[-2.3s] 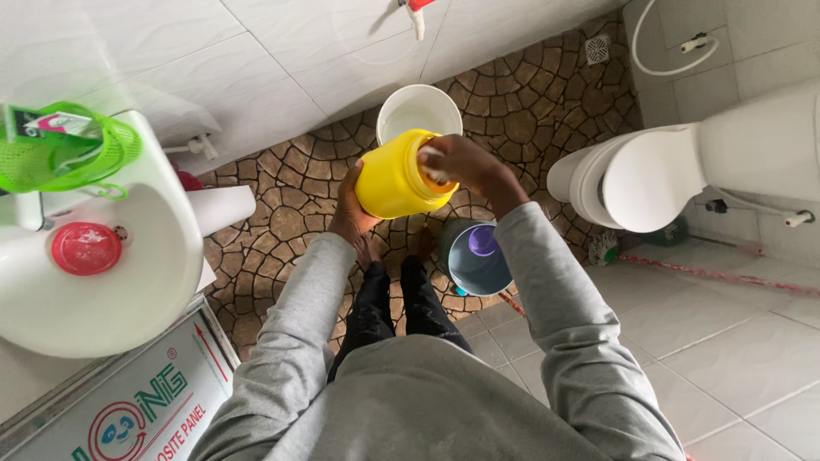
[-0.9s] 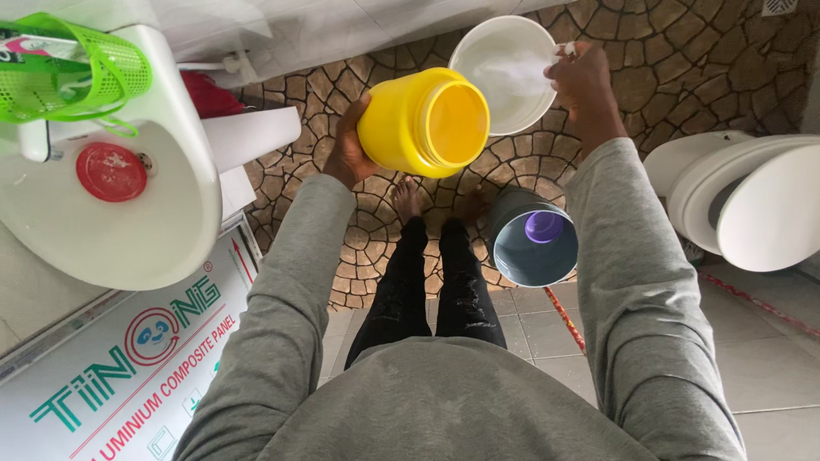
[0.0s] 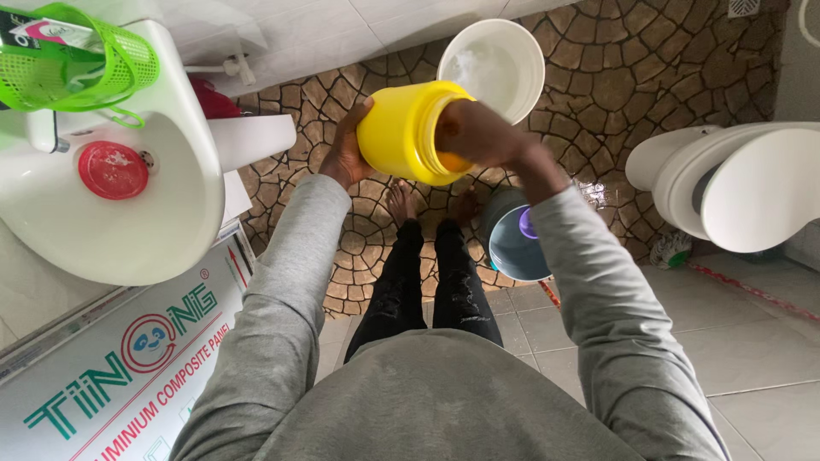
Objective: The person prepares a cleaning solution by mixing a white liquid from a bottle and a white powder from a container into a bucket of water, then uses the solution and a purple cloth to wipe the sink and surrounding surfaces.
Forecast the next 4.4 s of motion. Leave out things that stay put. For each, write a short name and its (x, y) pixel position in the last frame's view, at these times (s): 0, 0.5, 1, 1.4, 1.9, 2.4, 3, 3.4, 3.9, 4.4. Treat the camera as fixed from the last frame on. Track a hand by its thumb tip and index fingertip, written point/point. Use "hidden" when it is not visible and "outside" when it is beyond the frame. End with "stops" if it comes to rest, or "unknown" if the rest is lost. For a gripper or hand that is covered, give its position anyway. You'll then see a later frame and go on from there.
yellow plastic jar: (410, 132) (413, 145) (396, 138) (397, 139) (370, 175) (365, 160) (297, 134) (351, 131) (676, 230) outside
red jar lid: (113, 170) (113, 170) (113, 170) (113, 170) (113, 170) (113, 170) (115, 169) (97, 161) (426, 134) outside
left hand: (368, 101)/(396, 104) (371, 110)/(399, 114) (344, 112)/(372, 111) (343, 112)/(371, 112) (321, 110)/(361, 114) (195, 183)/(219, 187) (141, 194)/(136, 191) (90, 174)/(80, 162) (418, 160)/(426, 120) outside
right hand: (430, 138)/(421, 134) (423, 150)/(419, 146) (513, 82)/(514, 55) (528, 58)/(526, 50) (426, 152)/(432, 133) (407, 131)/(427, 120) (341, 114)/(364, 112) (398, 116)/(419, 118) (740, 249)/(731, 253) outside

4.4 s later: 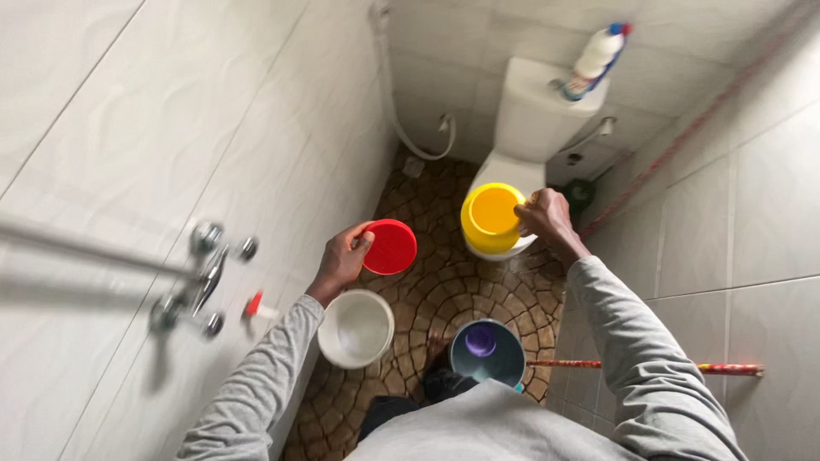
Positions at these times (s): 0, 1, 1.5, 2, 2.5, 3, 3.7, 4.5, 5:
yellow plastic jar: (493, 218) (543, 60) (539, 30) (539, 33) (556, 34) stops
red jar lid: (387, 247) (515, 6) outside outside outside outside outside stops
white plastic bottle: (593, 61) (593, 61) (593, 61) (593, 61) (593, 61) (593, 61) (594, 30) (524, 65) (452, 186)
blue bottle cap: (615, 29) (615, 29) (615, 29) (615, 29) (615, 29) (615, 29) outside hidden hidden
left hand: (371, 231)/(371, 220) outside/(500, 5) outside outside outside outside outside (533, 4)/outside (442, 140)/(423, 134)
right hand: (517, 205)/(522, 213) (583, 33)/(583, 41) outside/(569, 4) outside/(568, 3) (575, 10)/(572, 8) (588, 25)/(593, 30) outside (527, 31)/(531, 16) (455, 177)/(447, 152)

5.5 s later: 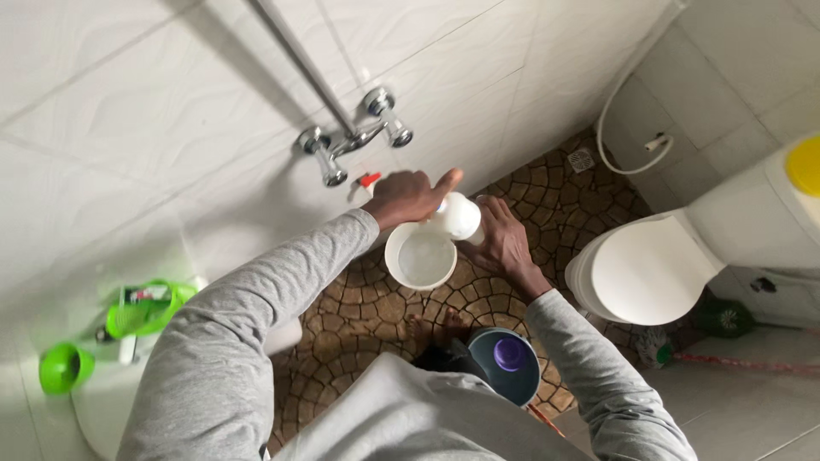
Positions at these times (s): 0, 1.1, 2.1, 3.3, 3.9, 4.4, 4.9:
white plastic bottle: (460, 218) (410, 275) (397, 275) (494, 265) (454, 244) (454, 240) (474, 244)
left hand: (455, 176)/(428, 210) (371, 254)/(353, 276) (342, 263)/(330, 292) (304, 292)/(285, 314) (298, 293)/(282, 313) (293, 293)/(277, 315) (289, 297)/(273, 317)
right hand: (456, 240)/(472, 204) (383, 315)/(404, 280) (374, 325)/(390, 290) (450, 292)/(475, 261) (422, 279)/(443, 251) (412, 269)/(433, 243) (431, 278)/(453, 244)

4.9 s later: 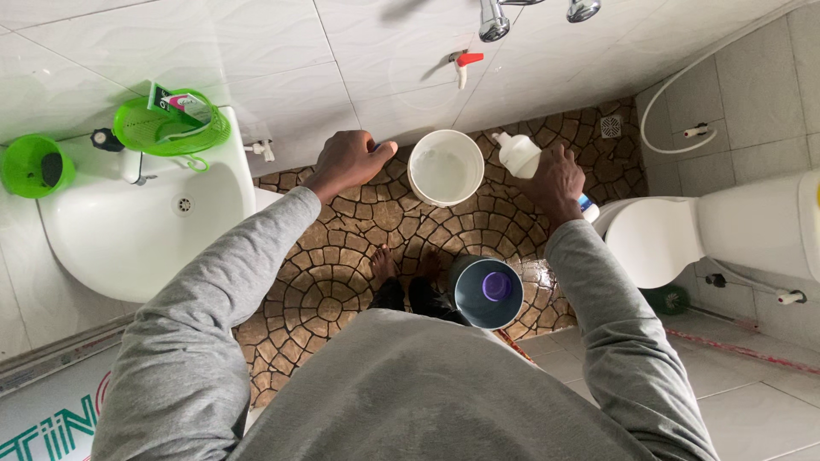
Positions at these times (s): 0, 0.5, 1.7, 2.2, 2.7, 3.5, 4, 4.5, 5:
white plastic bottle: (537, 169) (533, 162) (488, 151) (489, 148) (508, 150) (653, 205) (716, 206) (819, 203) outside
blue bottle cap: hidden hidden (497, 131) (519, 135) (597, 138) outside outside outside outside
left hand: (394, 147)/(366, 164) (394, 148)/(365, 165) (486, 140)/(464, 120) (487, 143)/(490, 111) (512, 133)/(505, 125) (675, 199)/(669, 177) (770, 197)/(780, 189) outside outside
right hand: (512, 181)/(543, 155) (513, 178)/(541, 157) (469, 173)/(492, 134) (470, 174)/(496, 135) (488, 176)/(523, 140) (622, 220)/(672, 198) (687, 220)/(742, 202) (782, 210)/outside outside

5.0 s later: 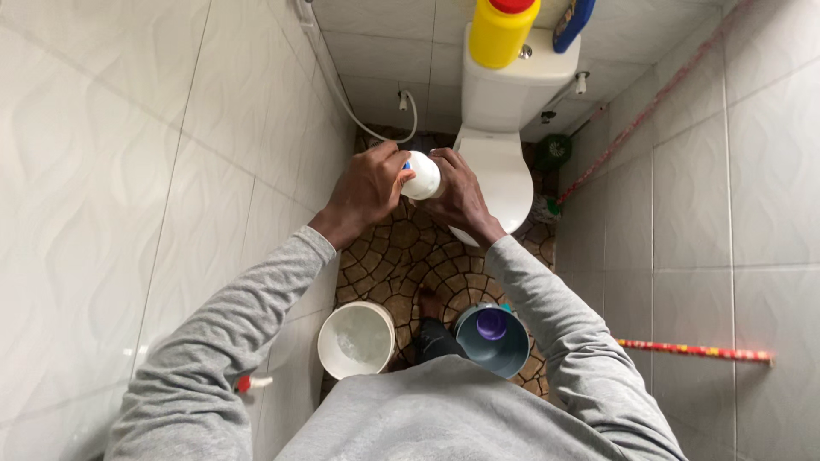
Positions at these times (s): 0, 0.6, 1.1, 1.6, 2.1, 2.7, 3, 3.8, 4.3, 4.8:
white plastic bottle: (422, 177) (541, 2) (546, 0) outside outside outside outside hidden hidden hidden
blue bottle cap: (406, 166) outside outside outside outside hidden hidden hidden hidden hidden
small purple plastic cup: (491, 324) (491, 324) (491, 324) (491, 324) (491, 324) (491, 324) (491, 324) (491, 324) (491, 324) (516, 290)
left hand: (414, 176)/(406, 155) (375, 79)/(359, 67) (369, 84)/(353, 80) (380, 81)/(367, 74) (391, 95)/(379, 84) (423, 214)/(409, 183) (408, 315)/(391, 276) (412, 402)/(397, 380) (422, 304)/(417, 301) (418, 302)/(416, 304)
right hand: (413, 201)/(427, 158) (523, 10)/(545, 1) (532, 5)/outside (524, 28)/(536, 26) (541, 15)/(532, 23) (515, 144)/(495, 144) (560, 221)/(548, 215) (575, 294)/(573, 297) (499, 302)/(502, 303) (495, 299)/(500, 291)

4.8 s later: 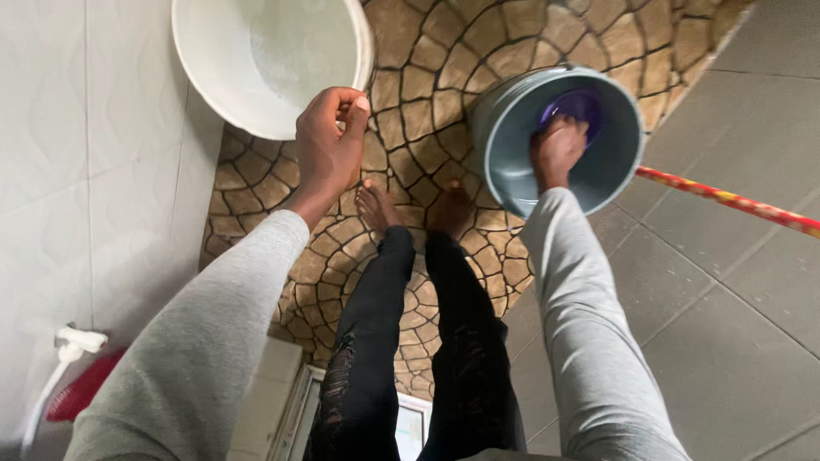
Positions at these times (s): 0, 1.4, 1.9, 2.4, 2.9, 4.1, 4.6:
small purple plastic cup: (571, 118) (289, 142) (241, 170) (282, 120) (307, 111) (136, 264) (69, 458)
left hand: (363, 97)/(357, 99) (225, 193)/(220, 191) (227, 183)/(200, 132) (272, 133)/(288, 112) (298, 115)/(305, 111) (149, 314)/(158, 312) outside
right hand: (533, 128)/(554, 114) (299, 152)/(305, 146) (253, 137)/(248, 135) (303, 98)/(310, 64) (326, 46)/(327, 21) outside/(146, 393) (169, 340)/(155, 327)

